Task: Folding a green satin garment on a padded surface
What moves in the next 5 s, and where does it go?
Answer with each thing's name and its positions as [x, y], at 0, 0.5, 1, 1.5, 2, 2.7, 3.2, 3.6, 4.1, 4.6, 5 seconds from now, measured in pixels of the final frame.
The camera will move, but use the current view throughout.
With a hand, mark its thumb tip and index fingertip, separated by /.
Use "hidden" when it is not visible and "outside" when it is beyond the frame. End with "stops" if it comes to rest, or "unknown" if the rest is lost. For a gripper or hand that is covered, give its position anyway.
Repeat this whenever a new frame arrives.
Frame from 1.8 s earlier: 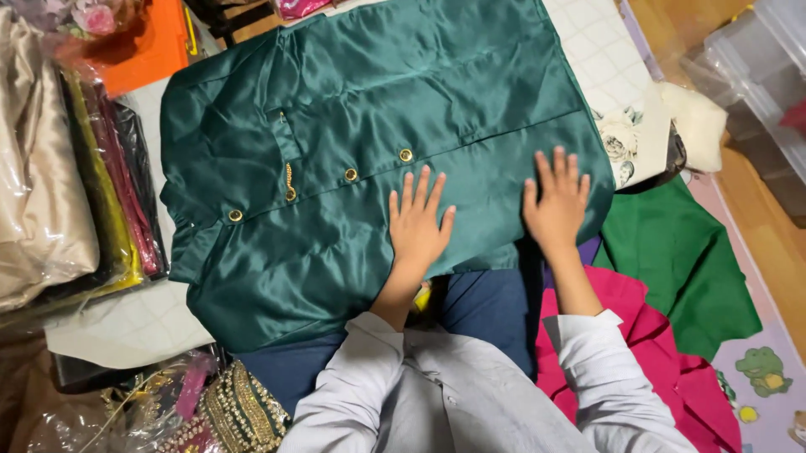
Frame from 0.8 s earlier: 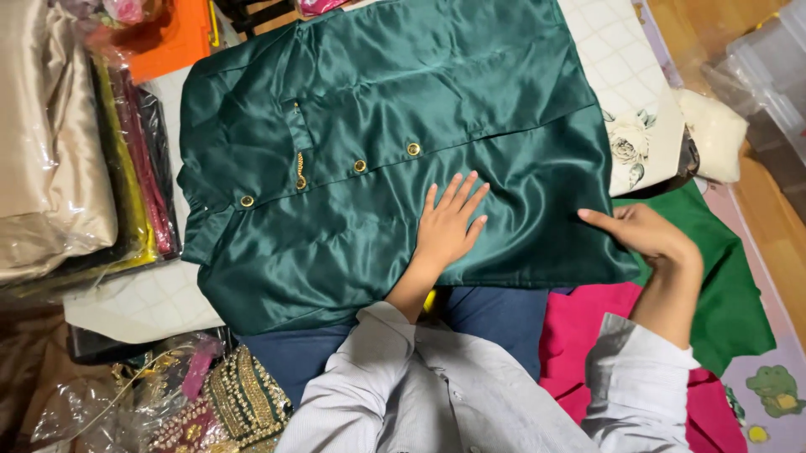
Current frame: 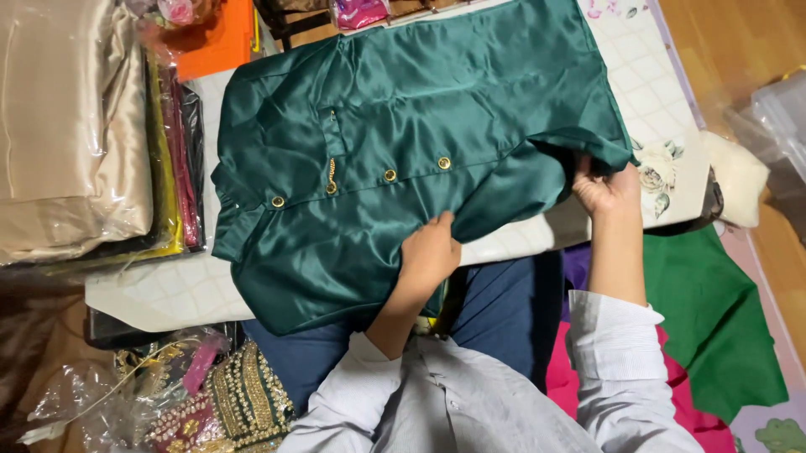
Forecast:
green satin jacket with gold buttons: [409, 157] [408, 146] [411, 148] [406, 146] [421, 130] [425, 134] [424, 131] [420, 131] [429, 139] stops
left hand: [451, 240]/[449, 222] [457, 146]/[460, 139] [451, 160]/[445, 147] [422, 176]/[414, 168] [399, 197]/[377, 145] [377, 174]/[386, 159] [458, 176]/[457, 142] [463, 184]/[444, 158] [439, 128]/[424, 129] [437, 156]/[424, 159] [429, 134]/[419, 135]
right hand: [611, 142]/[602, 144] [614, 136]/[598, 133] [449, 240]/[454, 242] [414, 235]/[428, 248] [416, 143]/[411, 145] [474, 124]/[474, 113] [474, 121]/[476, 96] [487, 135]/[491, 109] [479, 105]/[482, 109] [483, 130]/[488, 133] [479, 116]/[489, 110]

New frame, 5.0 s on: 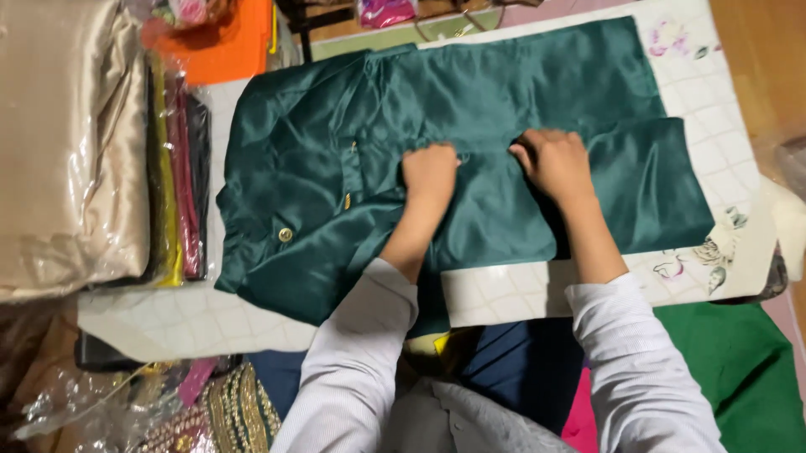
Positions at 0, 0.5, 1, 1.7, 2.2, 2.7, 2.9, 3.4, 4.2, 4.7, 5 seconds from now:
green satin jacket with gold buttons: [447, 164] [439, 159] [443, 160] [450, 162] [454, 161] [453, 168] [445, 169] [448, 172] [444, 189] [438, 185] [436, 180]
left hand: [454, 162]/[443, 162] [491, 202]/[480, 170] [490, 200]/[478, 189] [523, 192]/[522, 163] [532, 210]/[532, 178] [527, 215]/[531, 178] [548, 239]/[560, 195] [505, 228]/[494, 193] [403, 278]/[379, 254] [333, 270]/[299, 254] [335, 252]/[291, 250]
right hand: [514, 152]/[525, 145] [513, 182]/[522, 145] [565, 175]/[557, 162] [546, 173]/[549, 166] [627, 167]/[670, 136] [666, 182]/[697, 172] [570, 187]/[562, 158] [616, 197]/[651, 176] [423, 265]/[416, 244] [409, 244]/[422, 235] [405, 241]/[413, 232]

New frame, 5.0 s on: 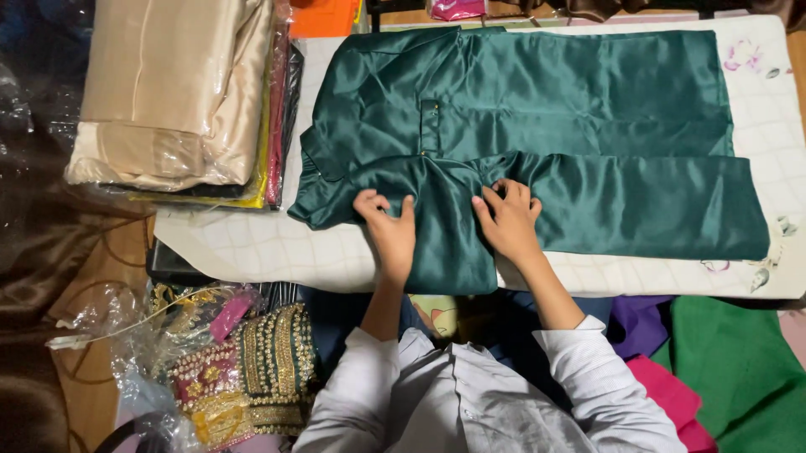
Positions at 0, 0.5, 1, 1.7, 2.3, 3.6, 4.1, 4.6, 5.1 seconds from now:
left hand: [409, 200]/[373, 190] [501, 203]/[506, 171] [477, 184]/[482, 160] [474, 173]/[460, 170] [528, 198]/[521, 163] [548, 196]/[554, 177] [533, 194]/[523, 161] [447, 232]/[451, 213] [402, 234]/[383, 248]
right hand: [474, 200]/[479, 196] [511, 193]/[529, 162] [532, 199]/[533, 171] [530, 161]/[534, 161] [546, 185]/[548, 153] [556, 188]/[558, 159] [663, 182]/[681, 155] [507, 212]/[506, 192] [469, 233]/[484, 243]

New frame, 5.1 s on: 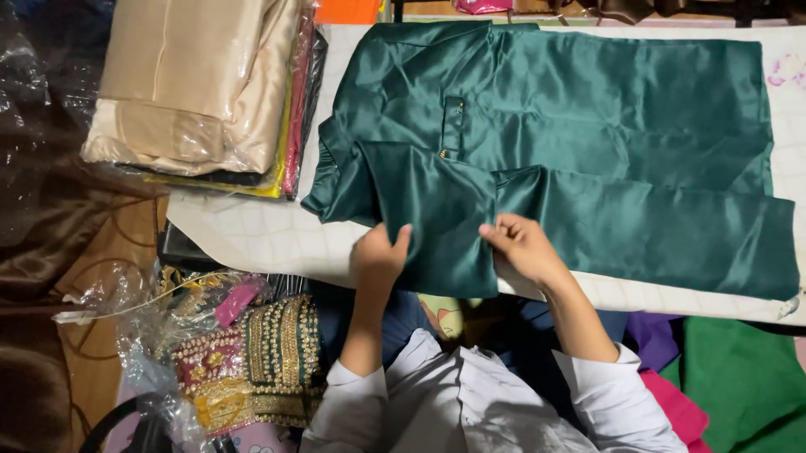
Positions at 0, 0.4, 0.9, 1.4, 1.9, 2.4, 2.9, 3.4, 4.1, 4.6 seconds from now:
left hand: [411, 231]/[391, 244] [415, 135]/[419, 136] [393, 182]/[397, 169] [348, 183]/[337, 193] [369, 201]/[356, 195] [407, 213]/[384, 182] [446, 223]/[444, 183] [487, 208]/[493, 179] [533, 199]/[546, 167] [537, 209]/[548, 176]
right hand: [481, 235]/[495, 247] [518, 190]/[502, 203] [511, 103]/[502, 98] [440, 236]/[439, 233] [434, 242]/[431, 223] [468, 219]/[475, 183] [449, 216]/[451, 179] [525, 209]/[532, 176] [537, 207]/[546, 172] [606, 207]/[619, 173]

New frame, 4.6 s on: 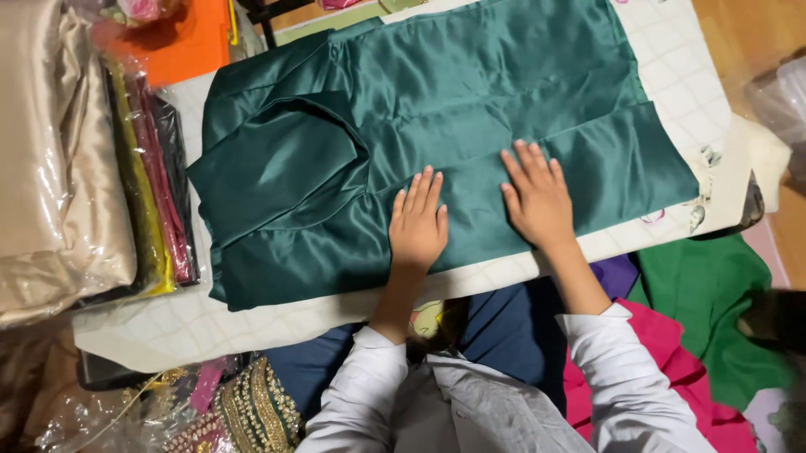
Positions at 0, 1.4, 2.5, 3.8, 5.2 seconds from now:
green satin jacket with gold buttons: [435, 151] [438, 146] [434, 155] [428, 162] [419, 177]
left hand: [443, 209]/[440, 175] [496, 160]/[481, 161] [475, 210]/[475, 179] [291, 223]/[261, 203] [486, 238]/[498, 238]
right hand: [504, 187]/[503, 151] [582, 139]/[586, 130] [480, 192]/[480, 155] [378, 258]/[361, 234] [418, 211]/[441, 194]

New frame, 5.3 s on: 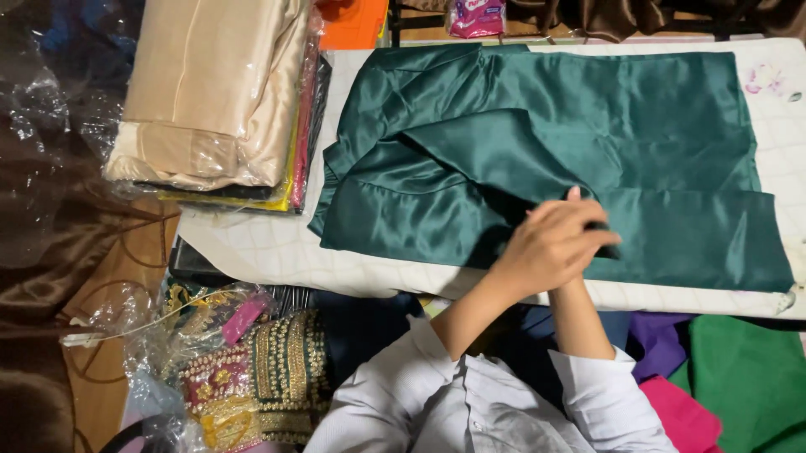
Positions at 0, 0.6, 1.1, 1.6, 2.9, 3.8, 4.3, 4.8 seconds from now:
left hand: [603, 240]/[615, 237] [443, 200]/[451, 206] [420, 207]/[420, 207] [499, 222]/[519, 201] [542, 203]/[519, 168] [477, 204]/[455, 173] [445, 214]/[432, 184] [399, 212]/[397, 195]
right hand: [552, 196]/[558, 204] [687, 237]/[687, 232] [682, 235]/[672, 222] [679, 249]/[712, 231] [633, 221]/[655, 194] [635, 210]/[663, 186] [476, 232]/[473, 201] [460, 239]/[451, 203]

